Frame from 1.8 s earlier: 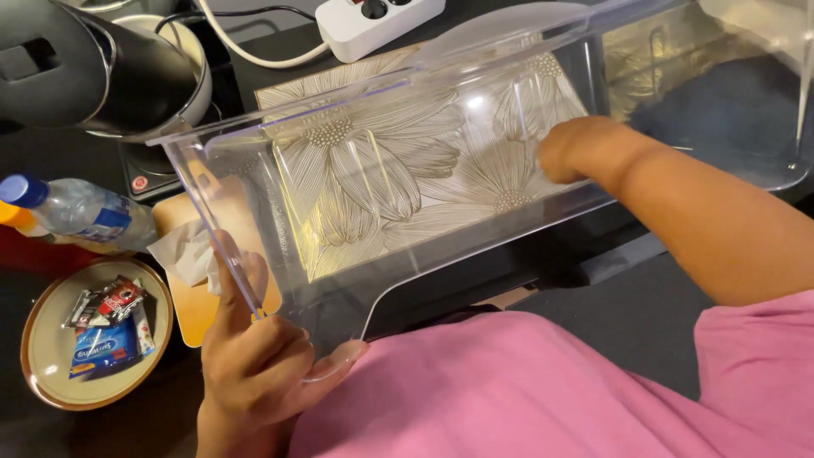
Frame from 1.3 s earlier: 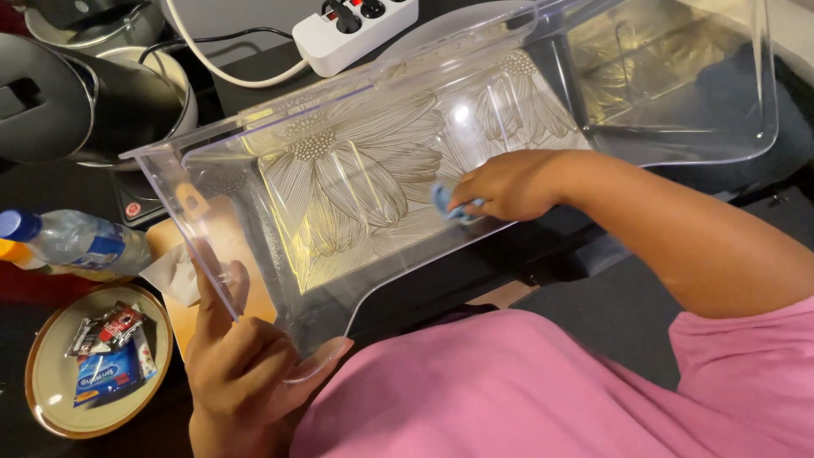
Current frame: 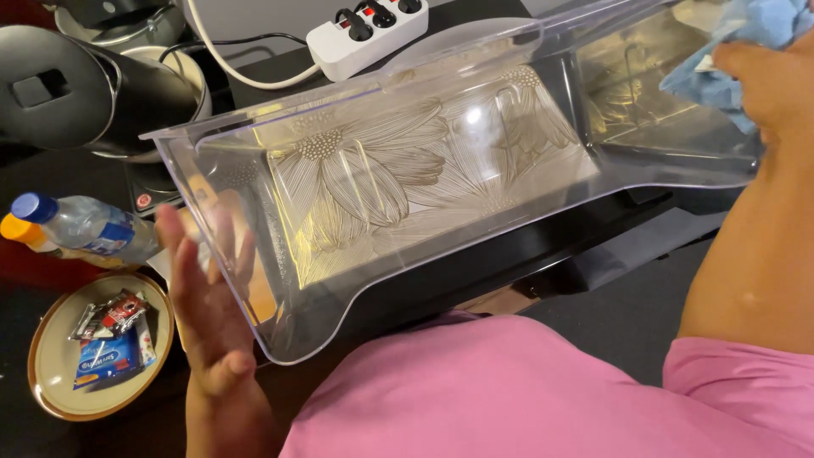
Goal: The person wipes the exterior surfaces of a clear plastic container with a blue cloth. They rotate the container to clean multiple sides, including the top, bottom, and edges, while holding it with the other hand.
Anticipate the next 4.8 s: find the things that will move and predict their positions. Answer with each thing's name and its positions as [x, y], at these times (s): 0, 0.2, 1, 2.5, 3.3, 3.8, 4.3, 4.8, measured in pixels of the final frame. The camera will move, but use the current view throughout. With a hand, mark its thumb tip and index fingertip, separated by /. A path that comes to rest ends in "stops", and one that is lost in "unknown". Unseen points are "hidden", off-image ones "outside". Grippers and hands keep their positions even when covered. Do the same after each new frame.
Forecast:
clear plastic container: [458, 159] [456, 156] [472, 117] [432, 117] [422, 136] [424, 132] [419, 123] [417, 124]
blue cloth: [731, 57] [736, 58] [728, 113] [620, 130] [702, 105] [698, 85] [664, 56] [653, 58]
left hand: [247, 363]/[187, 247] [215, 325]/[210, 209] [169, 282]/[181, 182] [287, 277]/[244, 205] [246, 312]/[153, 211] [227, 291]/[152, 197] [208, 239]/[181, 159] [196, 226]/[213, 162]
right hand: [718, 36]/[736, 63] [727, 44]/[737, 49] [729, 110]/[732, 122] [592, 145]/[641, 97] [660, 135]/[708, 52] [660, 91]/[692, 50] [627, 44]/[648, 2] [628, 5]/[658, 33]

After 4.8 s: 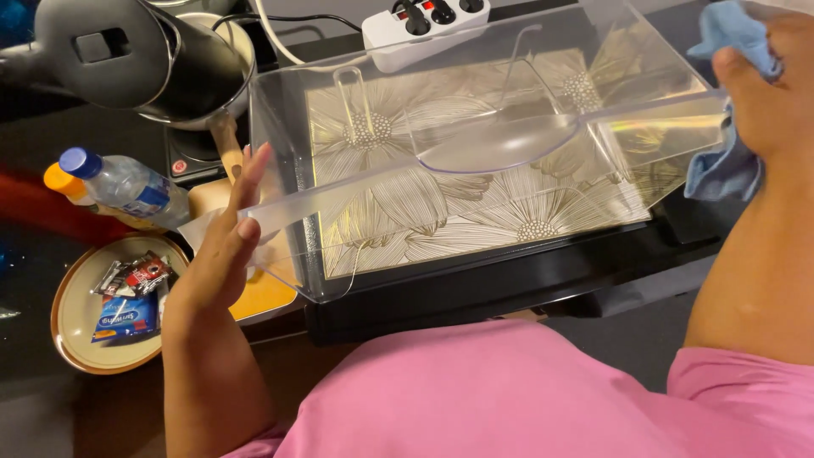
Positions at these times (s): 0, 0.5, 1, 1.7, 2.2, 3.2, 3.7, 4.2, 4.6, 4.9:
clear plastic container: [477, 140] [457, 142] [464, 141] [478, 136] [453, 131] [458, 121] [462, 129] [470, 128] [472, 145] [469, 147]
blue cloth: [729, 102] [529, 156] [341, 187] [329, 172] [322, 105] [547, 43] [553, 53] [617, 41] [663, 87] [577, 108]
left hand: [254, 220]/[271, 152] [296, 274]/[216, 168] [306, 249]/[258, 183] [302, 256]/[309, 229] [294, 258]/[275, 217] [299, 242]/[262, 210] [307, 250]/[262, 209] [256, 270]/[263, 213] [254, 266]/[246, 213] [245, 251]/[240, 214]
right hand: [712, 43]/[740, 77] [501, 253]/[465, 207] [332, 294]/[274, 237] [297, 273]/[244, 220] [288, 165]/[260, 123] [506, 72]/[485, 39] [512, 70]/[490, 44] [594, 34]/[591, 2] [677, 120]/[654, 98] [556, 156]/[510, 115]

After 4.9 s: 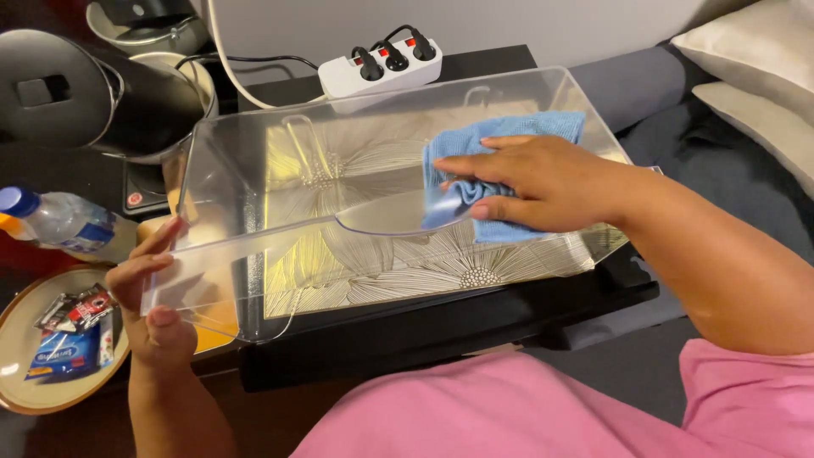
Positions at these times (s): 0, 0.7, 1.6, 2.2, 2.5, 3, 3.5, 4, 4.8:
clear plastic container: [401, 197] [410, 192] [413, 194] [414, 197] [416, 197] [412, 198] [414, 200] [423, 199] [391, 206]
blue cloth: [496, 165] [425, 191] [444, 184] [468, 181] [649, 160] [620, 186] [639, 178] [490, 223] [247, 258]
left hand: [160, 303]/[162, 263] [174, 300]/[174, 259] [183, 308]/[184, 260] [182, 305]/[183, 260] [184, 309]/[185, 260] [185, 306]/[183, 258] [183, 303]/[185, 255] [141, 305]/[195, 235] [169, 306]/[197, 211]
right hand: [476, 210]/[439, 168] [379, 189]/[342, 140] [411, 170]/[386, 156] [410, 277]/[373, 215] [592, 225]/[594, 175] [546, 230]/[553, 195] [614, 222]/[637, 165] [458, 278]/[459, 222] [213, 302]/[191, 280]

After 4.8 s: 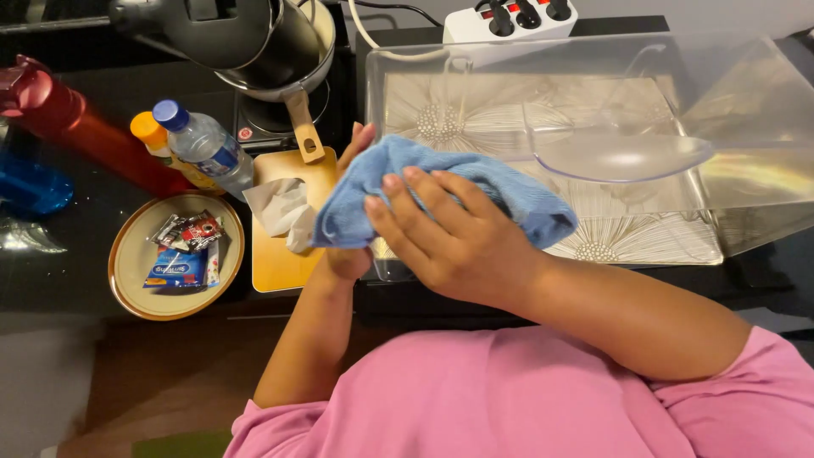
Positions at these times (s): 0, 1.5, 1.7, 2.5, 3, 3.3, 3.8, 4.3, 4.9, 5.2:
clear plastic container: [591, 153] [575, 158] [574, 156] [573, 159] [581, 157] [597, 153] [603, 152] [604, 145] [594, 156] [588, 155]
blue cloth: [432, 188] [810, 177] outside [650, 190] [811, 173] outside [618, 195] [441, 210] [576, 176] [571, 179]
left hand: [348, 226]/[366, 140] [386, 233]/[373, 160] [389, 231]/[374, 161] [376, 230]/[371, 157] [389, 233]/[374, 163] [406, 242]/[380, 158] [353, 234]/[345, 157] [377, 236]/[355, 156] [380, 234]/[360, 161] [382, 235]/[367, 162]
right hand: [395, 228]/[373, 203] [775, 185]/[742, 183] outside [600, 219]/[573, 192] [737, 190]/[755, 163] [789, 202]/outside [552, 256]/[545, 191] [376, 245]/[348, 169] [501, 152]/[540, 144] [507, 146]/[548, 135]

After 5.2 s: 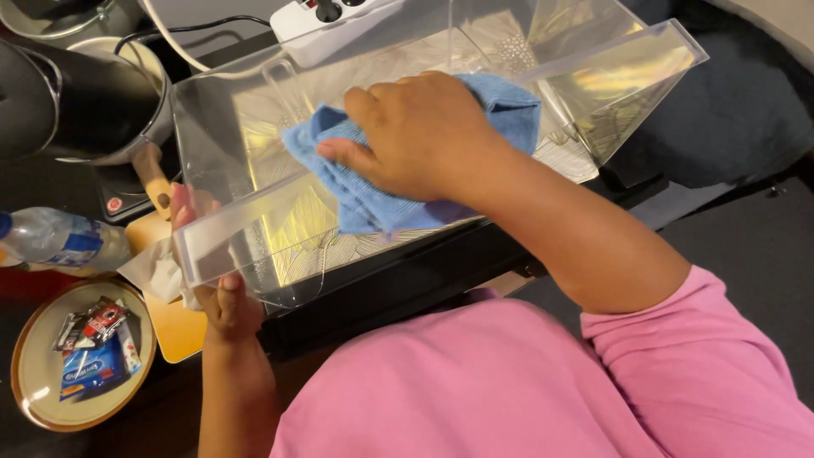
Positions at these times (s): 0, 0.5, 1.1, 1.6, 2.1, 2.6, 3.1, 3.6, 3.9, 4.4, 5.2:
clear plastic container: [413, 127] [434, 125] [416, 123] [403, 118] [414, 117] [406, 121] [425, 122] [414, 130] [412, 129] [415, 123] [429, 127]
blue cloth: [407, 155] [446, 153] [494, 89] [422, 86] [265, 136] [361, 63] [571, 11] [482, 31] [374, 78] [574, 19] [598, 24]
left hand: [231, 278]/[187, 211] [233, 277]/[192, 212] [236, 282]/[173, 229] [248, 267]/[190, 213] [260, 268]/[194, 212] [251, 272]/[194, 219] [251, 272]/[186, 223] [252, 275]/[193, 219] [246, 274]/[184, 221] [242, 272]/[181, 220] [249, 275]/[181, 219]
right hand: [326, 147]/[372, 119] [372, 117]/[350, 101] [437, 70]/[427, 38] [385, 84]/[361, 48] [249, 176]/[214, 149] [317, 70]/[303, 39] [558, 7]/outside [435, 37]/outside [352, 106]/[317, 75] [559, 11]/outside [604, 29]/[564, 7]

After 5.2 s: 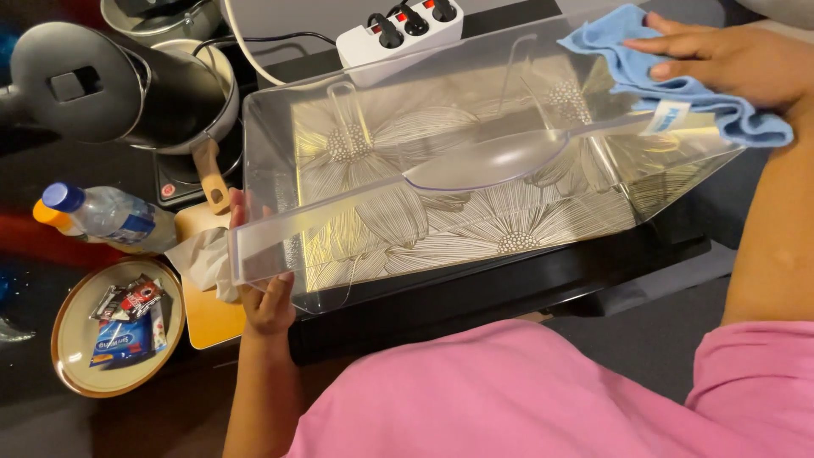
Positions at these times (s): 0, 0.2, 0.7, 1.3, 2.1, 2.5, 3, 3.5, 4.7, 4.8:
clear plastic container: [481, 155] [471, 158] [465, 160] [462, 162] [473, 137] [469, 145] [469, 147] [434, 184] [461, 181] [463, 181]
blue cloth: [661, 76] [727, 84] [658, 183] [740, 103] [744, 85] [767, 139] [667, 171] [749, 149] [700, 129] [704, 127]
left hand: [289, 272]/[236, 210] [288, 273]/[230, 207] [306, 284]/[276, 234] [234, 390]/[204, 208] [271, 296]/[187, 198] [274, 293]/[202, 205] [232, 299]/[241, 188] [257, 277]/[217, 195] [209, 278]/[251, 198] [214, 279]/[249, 203]
right hand: [667, 82]/[629, 55] [779, 120]/[734, 48] [652, 170]/[654, 183] [730, 75]/[744, 80] [721, 53]/[748, 46] [759, 59]/[758, 61] [657, 223]/[656, 166] [778, 170]/[765, 103] [682, 109]/[696, 143] [683, 103]/[701, 141]

